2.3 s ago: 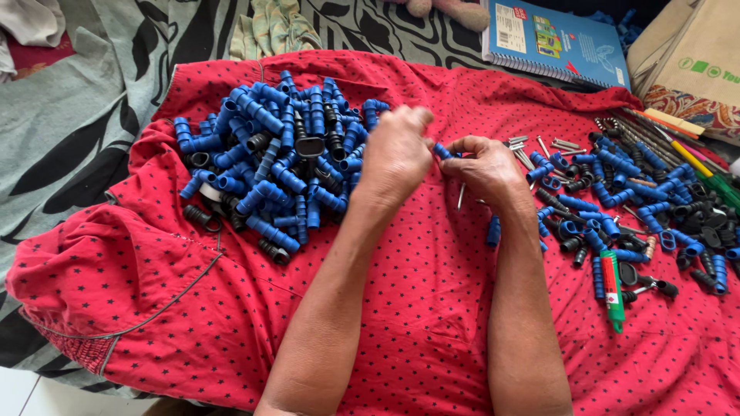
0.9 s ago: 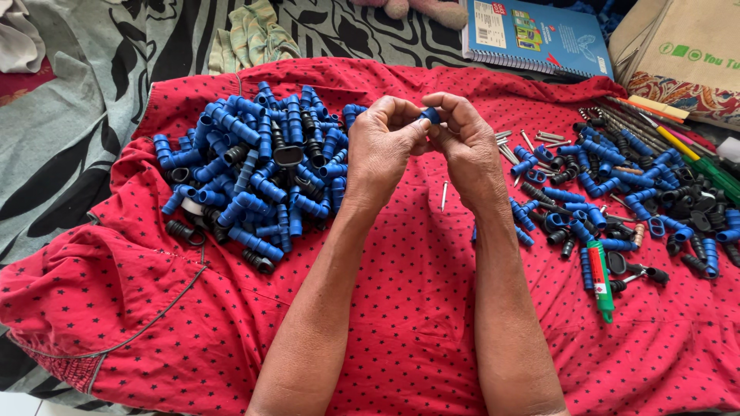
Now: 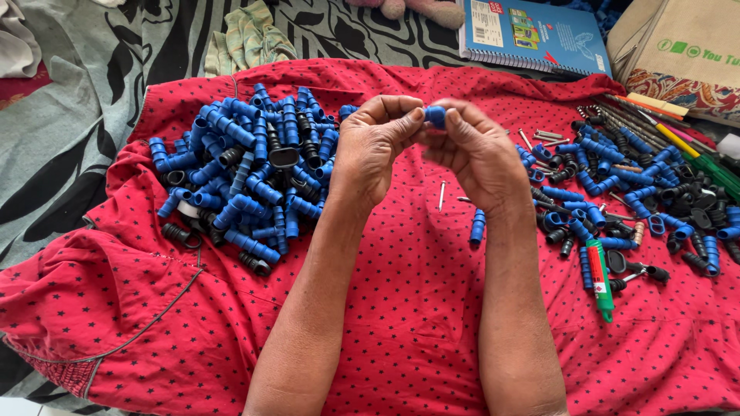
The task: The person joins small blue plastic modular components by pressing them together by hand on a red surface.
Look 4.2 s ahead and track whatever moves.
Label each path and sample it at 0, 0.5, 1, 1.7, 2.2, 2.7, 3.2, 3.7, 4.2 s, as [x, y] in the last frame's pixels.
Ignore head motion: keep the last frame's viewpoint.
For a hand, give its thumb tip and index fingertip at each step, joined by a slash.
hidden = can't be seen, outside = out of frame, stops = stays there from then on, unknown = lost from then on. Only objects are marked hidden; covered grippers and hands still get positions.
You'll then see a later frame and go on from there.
blue ribbed elbow connector: [435, 116] [425, 143] [427, 125] [435, 137] [430, 126] [436, 134] [434, 130] [439, 126] [434, 117]
left hand: [414, 107]/[417, 103] [415, 120]/[416, 117] [421, 124]/[420, 120] [411, 124]/[412, 115] [423, 125]/[423, 116] [415, 122]/[412, 110] [420, 135]/[422, 124] [420, 128]/[428, 123] [417, 111]/[414, 103]
right hand: [459, 114]/[442, 110] [445, 137]/[442, 123] [443, 123]/[435, 123] [464, 126]/[460, 117] [442, 122]/[439, 117] [455, 137]/[457, 118] [423, 144]/[424, 127] [452, 123]/[436, 111] [428, 132]/[445, 105]

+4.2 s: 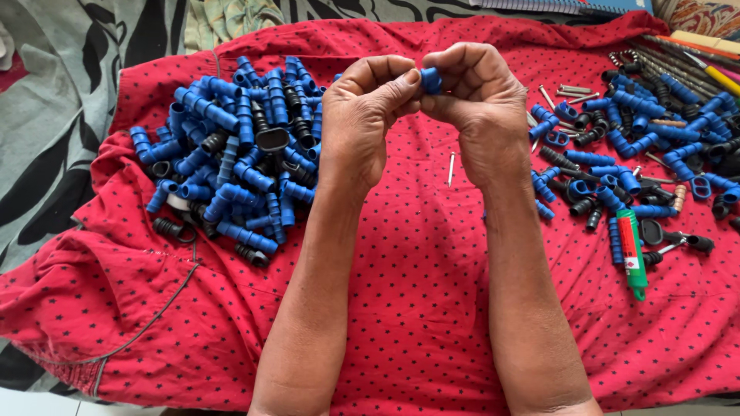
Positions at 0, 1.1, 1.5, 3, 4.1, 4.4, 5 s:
blue ribbed elbow connector: [429, 80] [398, 99] [331, 151] stops
blue straight ribbed connector: [484, 203] [484, 203] [484, 203] [484, 203] hidden hidden [444, 154]
silver nail: [451, 168] [451, 168] [451, 168] [451, 168] [450, 151] hidden hidden
thick metal pin: [470, 172] [470, 172] [470, 172] [470, 172] [474, 130] [474, 121] hidden
left hand: [410, 74]/[407, 64] [378, 81]/[378, 51] [380, 89]/[372, 43] [436, 117]/[436, 111] [437, 160]/[435, 138] [426, 154]/[437, 135] [431, 151]/[432, 145]
right hand: [424, 97]/[442, 64] [401, 105]/[398, 91] [356, 116]/[348, 103] [472, 163]/[485, 174] [454, 159]/[453, 148] [526, 120]/[512, 105] [465, 130]/[468, 106]

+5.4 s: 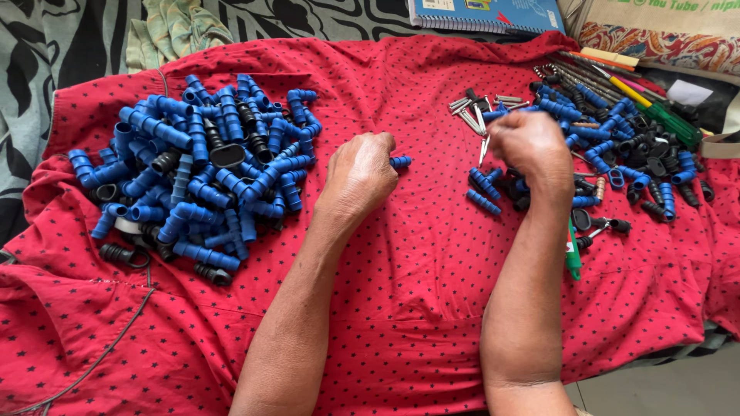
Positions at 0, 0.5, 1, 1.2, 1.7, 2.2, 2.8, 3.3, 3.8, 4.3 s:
blue straight ribbed connector: [397, 163] [398, 163] [398, 162] [397, 162] [375, 133] [374, 126] [320, 107] [283, 139] [246, 172] [246, 172]
black plastic connector: hidden hidden hidden hidden hidden hidden hidden hidden [498, 194] [466, 176]
left hand: [384, 162]/[387, 151] [385, 162]/[388, 153] [392, 162]/[388, 151] [395, 165]/[385, 152] [377, 140]/[374, 126] [373, 127]/[369, 120] [336, 105]/[333, 96] [258, 62]/[258, 66] [352, 107]/[350, 107] [413, 170]/[401, 156]
right hand: [498, 127]/[491, 126] [477, 138]/[460, 129] [471, 131]/[447, 114] [453, 123]/[450, 106] [391, 149]/[383, 130] [392, 122]/[386, 117] [349, 131]/[350, 118] [287, 140]/[276, 121] [348, 139]/[335, 124] [466, 205]/[462, 172]

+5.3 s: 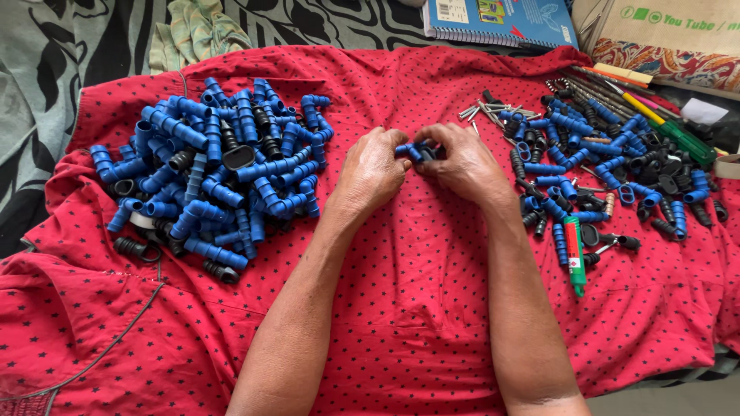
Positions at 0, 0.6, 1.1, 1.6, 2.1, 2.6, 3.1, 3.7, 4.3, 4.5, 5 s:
black plastic connector: [430, 150] [425, 147] [420, 139] [393, 122] [331, 136] [266, 150] stops
blue T-shaped connector: [410, 151] [412, 154] [414, 156] [414, 156] [414, 156] [414, 156] [408, 157] [392, 130] [394, 111] [387, 110] [386, 116]
left hand: [410, 161]/[403, 140] [422, 158]/[418, 150] [421, 148]/[414, 137] [395, 119]/[394, 109] [308, 67]/[300, 68] [394, 113]/[387, 116] [392, 146]/[382, 139] [390, 135]/[384, 120] [392, 120]/[388, 116] [389, 113]/[384, 111] [384, 105]/[379, 106]
right hand: [420, 165]/[420, 138] [433, 127]/[427, 142] [429, 133]/[417, 142] [411, 133]/[401, 124] [334, 110]/[326, 101] [412, 107]/[402, 96] [415, 161]/[402, 150] [397, 142]/[394, 135] [406, 105]/[397, 111] [407, 99]/[399, 107] [406, 94]/[398, 109]

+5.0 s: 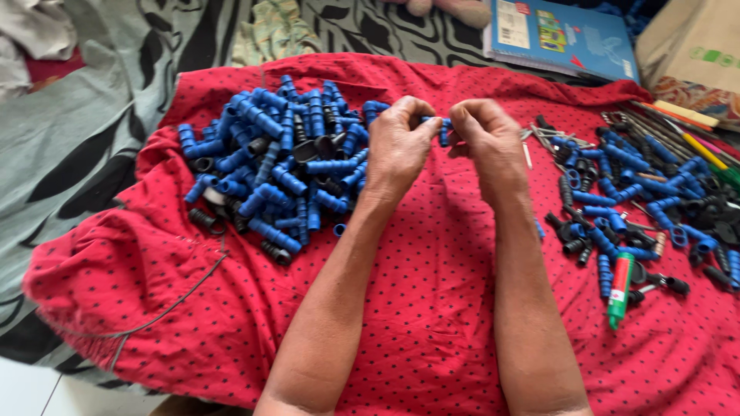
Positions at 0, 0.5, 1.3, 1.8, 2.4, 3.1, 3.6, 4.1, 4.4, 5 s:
blue T-shaped connector: [443, 126] [410, 102] hidden hidden hidden hidden hidden hidden hidden hidden
blue ribbed elbow connector: [340, 230] [340, 230] [340, 230] [370, 161] [388, 171] hidden hidden hidden hidden hidden
small blue elbow connector: hidden hidden hidden hidden hidden hidden hidden [470, 124] [453, 137] [453, 137]
left hand: [439, 117]/[433, 118] [410, 93]/[405, 97] [316, 44]/[317, 50] [300, 43]/[300, 39] [232, 44]/[224, 30] [442, 121]/[439, 119] [441, 122]/[436, 119] [442, 128]/[438, 125] [451, 138]/[447, 137] [450, 150]/[445, 145]
right hand: [461, 108]/[450, 122] [438, 105]/[434, 104] [350, 204]/[345, 201] [365, 174]/[362, 152] [414, 111]/[412, 97] [637, 191]/[640, 181] [583, 169]/[596, 161] [584, 142]/[580, 131] [546, 148]/[538, 134] [484, 150]/[471, 135]

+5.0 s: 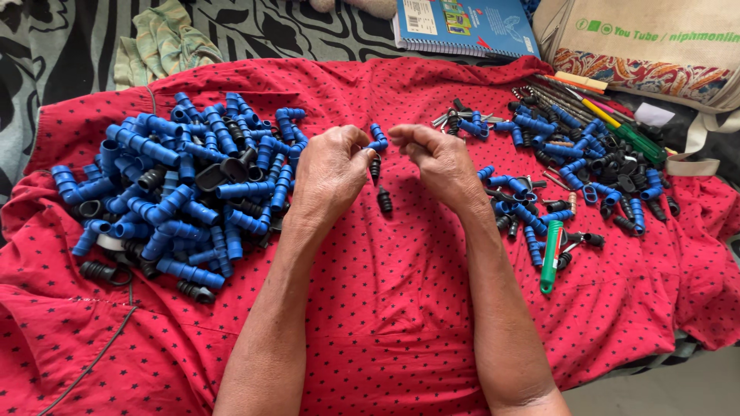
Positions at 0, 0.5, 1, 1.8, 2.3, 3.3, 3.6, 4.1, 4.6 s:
black ribbed elbow connector: [376, 169] [377, 173] [382, 172] [370, 149] [368, 142] [189, 118] stops
small black ribbed connector: [385, 201] [385, 201] [385, 201] [385, 201] [385, 201] [385, 201] [378, 175] [366, 138] [356, 131]
left hand: [373, 152]/[367, 146] [367, 193]/[366, 187] [373, 176]/[368, 164] [375, 158]/[380, 150] [373, 145]/[372, 138] [317, 113]/[314, 108] [355, 133]/[352, 132] [366, 146]/[362, 132] [360, 140]/[362, 123]
right hand: [408, 147]/[393, 132] [385, 175]/[384, 174] [381, 171]/[371, 155] [385, 148]/[383, 140] [383, 145]/[379, 139] [409, 121]/[406, 109] [385, 162]/[387, 160] [379, 137]/[379, 129] [379, 127]/[372, 116]

